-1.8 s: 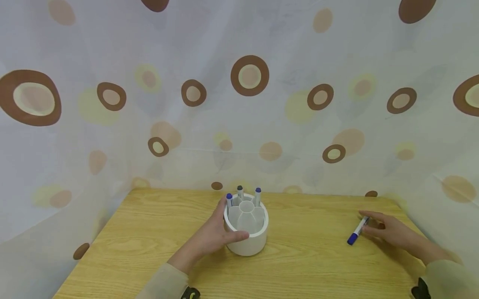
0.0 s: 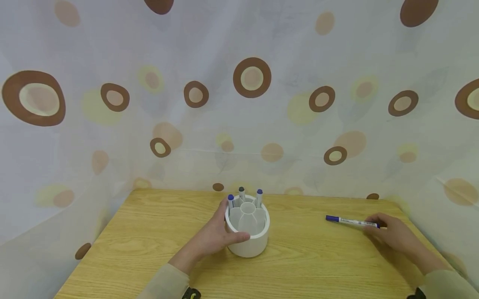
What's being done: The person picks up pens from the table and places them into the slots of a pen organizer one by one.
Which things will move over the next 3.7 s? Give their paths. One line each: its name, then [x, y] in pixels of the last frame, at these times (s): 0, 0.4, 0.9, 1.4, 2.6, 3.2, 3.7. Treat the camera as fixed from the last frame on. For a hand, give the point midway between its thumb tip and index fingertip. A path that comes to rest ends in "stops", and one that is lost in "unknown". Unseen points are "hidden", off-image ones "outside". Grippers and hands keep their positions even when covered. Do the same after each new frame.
white marker with blue caps: [353, 222] [346, 215] [336, 210] [323, 206] [299, 201] [292, 204] [279, 209]
right hand: [364, 221] [356, 212] [346, 204] [334, 201] [312, 195] [304, 196] [290, 201]

